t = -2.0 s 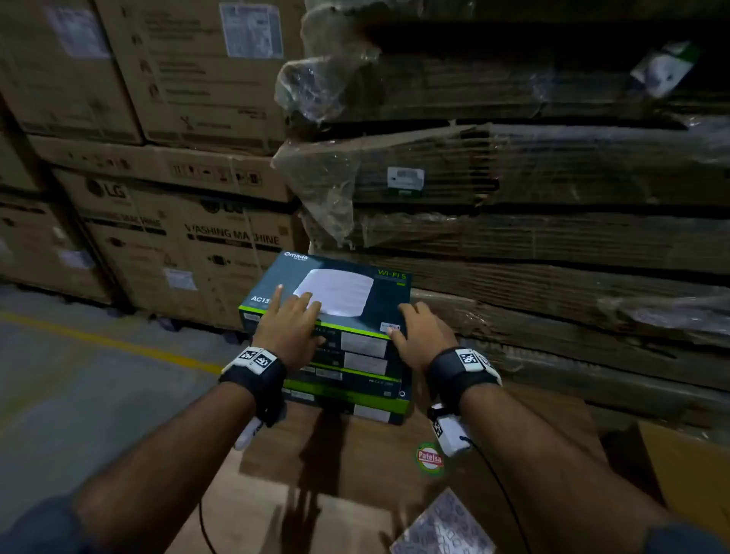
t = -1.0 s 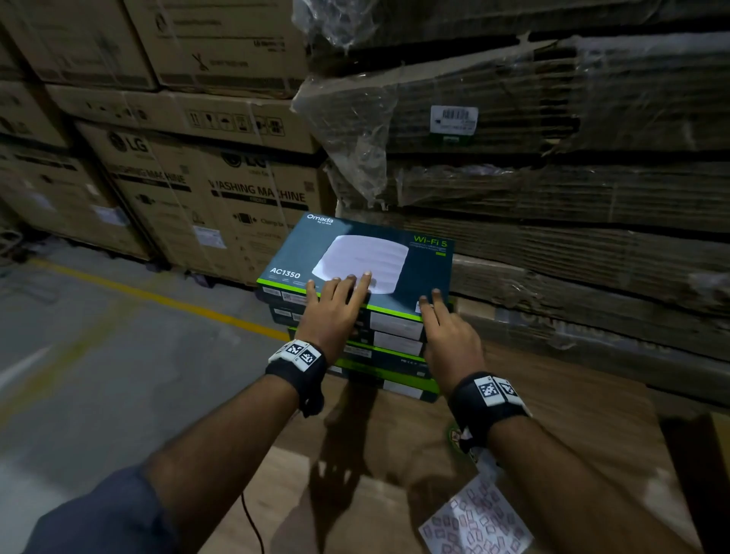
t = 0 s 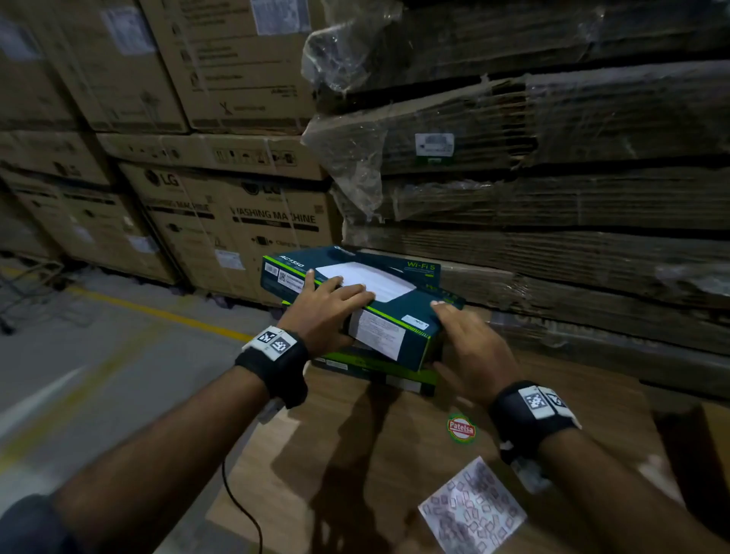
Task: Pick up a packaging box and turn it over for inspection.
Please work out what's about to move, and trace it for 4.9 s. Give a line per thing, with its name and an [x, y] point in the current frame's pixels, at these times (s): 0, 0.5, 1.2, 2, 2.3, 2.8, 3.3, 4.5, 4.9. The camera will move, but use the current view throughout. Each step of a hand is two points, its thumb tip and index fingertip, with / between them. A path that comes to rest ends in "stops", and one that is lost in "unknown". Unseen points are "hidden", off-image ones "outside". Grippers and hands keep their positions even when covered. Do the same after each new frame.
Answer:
teal and green Omada box: [359, 297] [365, 325] [355, 362] [337, 434] [336, 470] [336, 525] outside outside outside
left hand: [349, 350]/[363, 298] [348, 355]/[354, 304] [310, 409]/[291, 361] [304, 459]/[289, 406] [310, 490]/[295, 440] [313, 553]/[304, 483] outside outside outside
right hand: [435, 369]/[436, 307] [457, 377]/[456, 320] [404, 397]/[424, 330] [357, 468]/[376, 403] [359, 504]/[371, 439] outside/[375, 511] outside outside outside

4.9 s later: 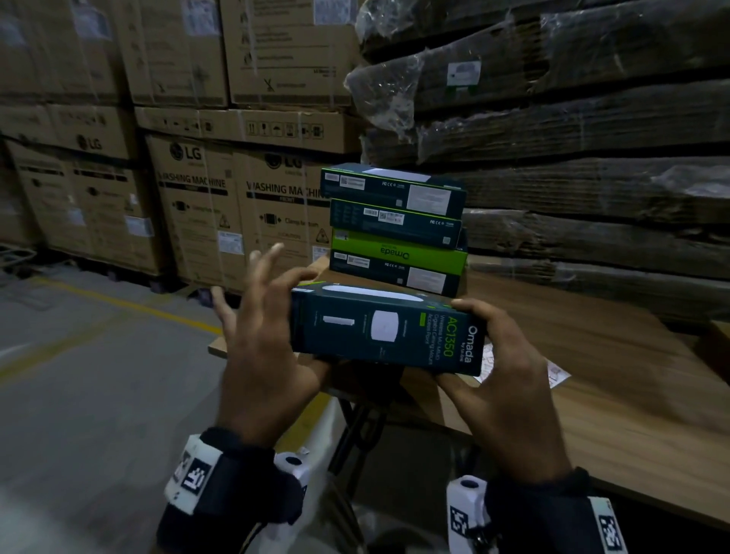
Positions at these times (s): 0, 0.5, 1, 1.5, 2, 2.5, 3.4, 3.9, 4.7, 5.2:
teal and green Omada box: [386, 327] [351, 331] [373, 347] [399, 335] [378, 333] [338, 326] [378, 330] [358, 318] [403, 244] [441, 266]
left hand: [342, 351]/[316, 274] [311, 361]/[296, 304] [308, 360]/[293, 315] [316, 382]/[292, 314] [292, 359]/[277, 302] [309, 371]/[315, 303] [336, 364]/[307, 296] [314, 350]/[266, 265] [379, 396]/[357, 308] [398, 363]/[372, 302]
right hand: [431, 373]/[456, 308] [405, 379]/[416, 314] [398, 377]/[399, 306] [383, 368]/[410, 294] [406, 369]/[433, 301] [412, 362]/[430, 293] [418, 346]/[446, 278] [420, 355]/[449, 288] [387, 305]/[445, 297] [378, 301]/[470, 284]

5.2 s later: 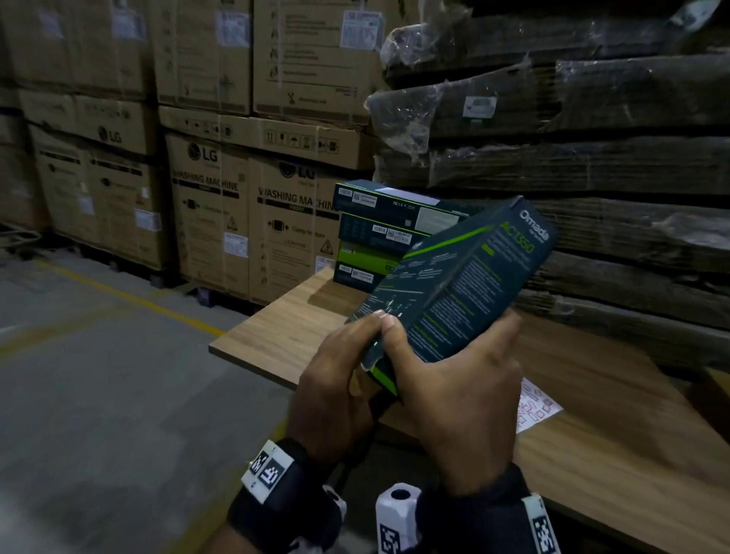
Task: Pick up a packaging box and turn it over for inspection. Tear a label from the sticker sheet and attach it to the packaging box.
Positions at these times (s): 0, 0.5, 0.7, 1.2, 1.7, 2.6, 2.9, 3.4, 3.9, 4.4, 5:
teal and green Omada box: [448, 288] [444, 335] [419, 344] [386, 351] [383, 342] [403, 347] [408, 348] stops
white sticker sheet with red labels: [534, 404] [534, 404] [534, 404] [534, 404] [534, 404] [533, 403] [547, 416] [568, 416] [566, 420] [582, 428] [541, 408]
left hand: [398, 378]/[378, 317] [362, 382]/[355, 314] [353, 388]/[351, 320] [354, 431]/[337, 344] [352, 414]/[338, 339] [380, 415]/[361, 345] [386, 418]/[366, 348] stops
right hand: [386, 316]/[475, 308] [464, 337]/[559, 319] [461, 362]/[501, 357] [426, 397]/[456, 408] [477, 370]/[467, 395] [536, 433]/[520, 412] [533, 432]/[524, 419] [497, 419]/[493, 415] [486, 421]/[481, 419] [487, 417]/[485, 420] [521, 434]/[511, 416]

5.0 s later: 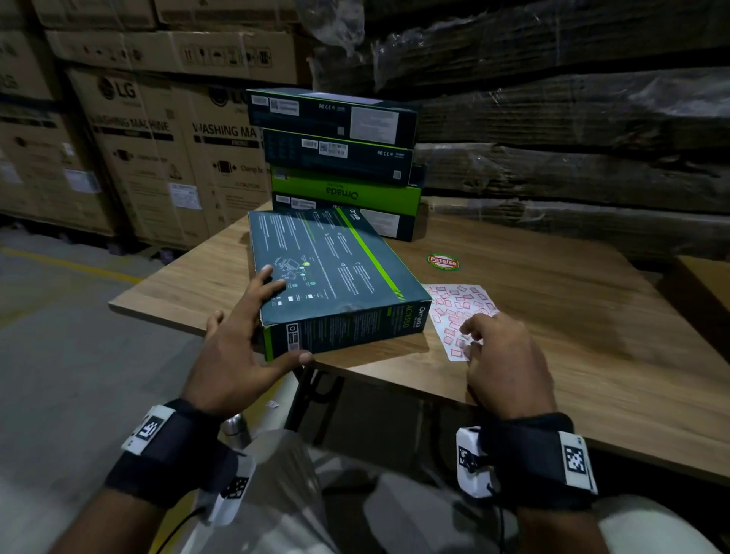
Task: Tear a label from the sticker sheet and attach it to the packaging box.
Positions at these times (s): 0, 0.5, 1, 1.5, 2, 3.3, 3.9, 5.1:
teal and green Omada box: [333, 278] [332, 278] [332, 279] [334, 279] [334, 279] [334, 279] [334, 279] [303, 269]
white sticker sheet with red labels: [462, 319] [463, 324] [475, 326] [476, 326] [474, 326] [472, 332] [471, 332] [440, 333]
small red and white label: hidden hidden hidden hidden hidden hidden [515, 370] [343, 307]
left hand: [312, 357]/[286, 282] [312, 358]/[287, 282] [311, 358]/[286, 281] [310, 357]/[284, 281] [311, 356]/[286, 281] [310, 357]/[282, 280] [310, 358]/[283, 281] [285, 352]/[267, 275]
right hand: [472, 349]/[462, 332] [502, 354]/[486, 329] [534, 361]/[511, 342] [509, 359]/[513, 365] [516, 356]/[516, 359] [512, 362]/[521, 372] [519, 359]/[518, 372] [347, 304]/[346, 305]

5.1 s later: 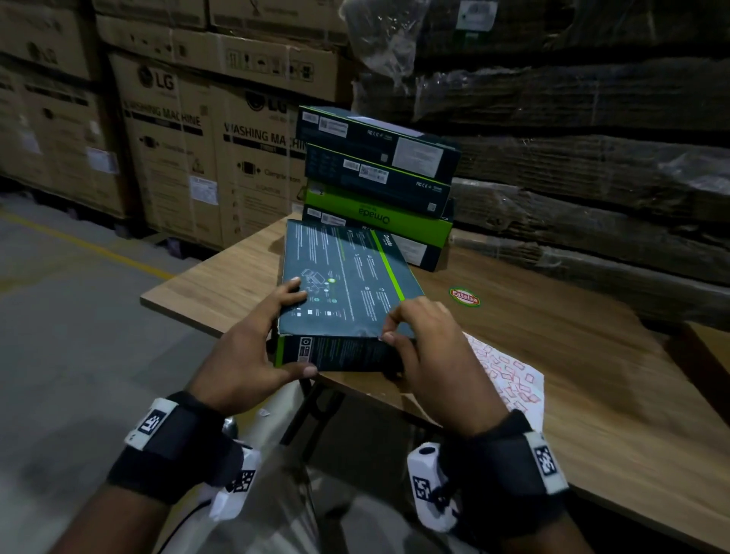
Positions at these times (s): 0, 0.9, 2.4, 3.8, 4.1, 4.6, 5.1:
small red and white label: [383, 336] [372, 334] [437, 338] [362, 338] [363, 338] [368, 334] [363, 338]
left hand: [315, 372]/[307, 292] [341, 347]/[339, 308] [303, 338]/[311, 305] stops
right hand: [387, 334]/[387, 335] [380, 341]/[385, 320] [439, 348]/[458, 333] [368, 339]/[369, 337] [370, 342]/[370, 335] [368, 341]/[375, 324] [362, 354]/[382, 330]

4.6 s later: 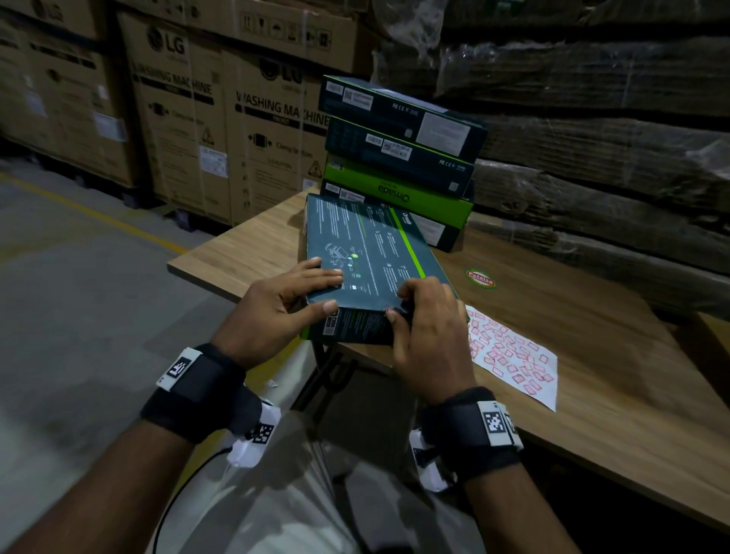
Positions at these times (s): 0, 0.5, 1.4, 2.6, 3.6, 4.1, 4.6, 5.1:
right hand: [393, 315]/[400, 299] [387, 328]/[408, 305] [380, 358]/[393, 310] [389, 310]/[400, 310] [387, 313]/[400, 310] [386, 316]/[400, 310] stops

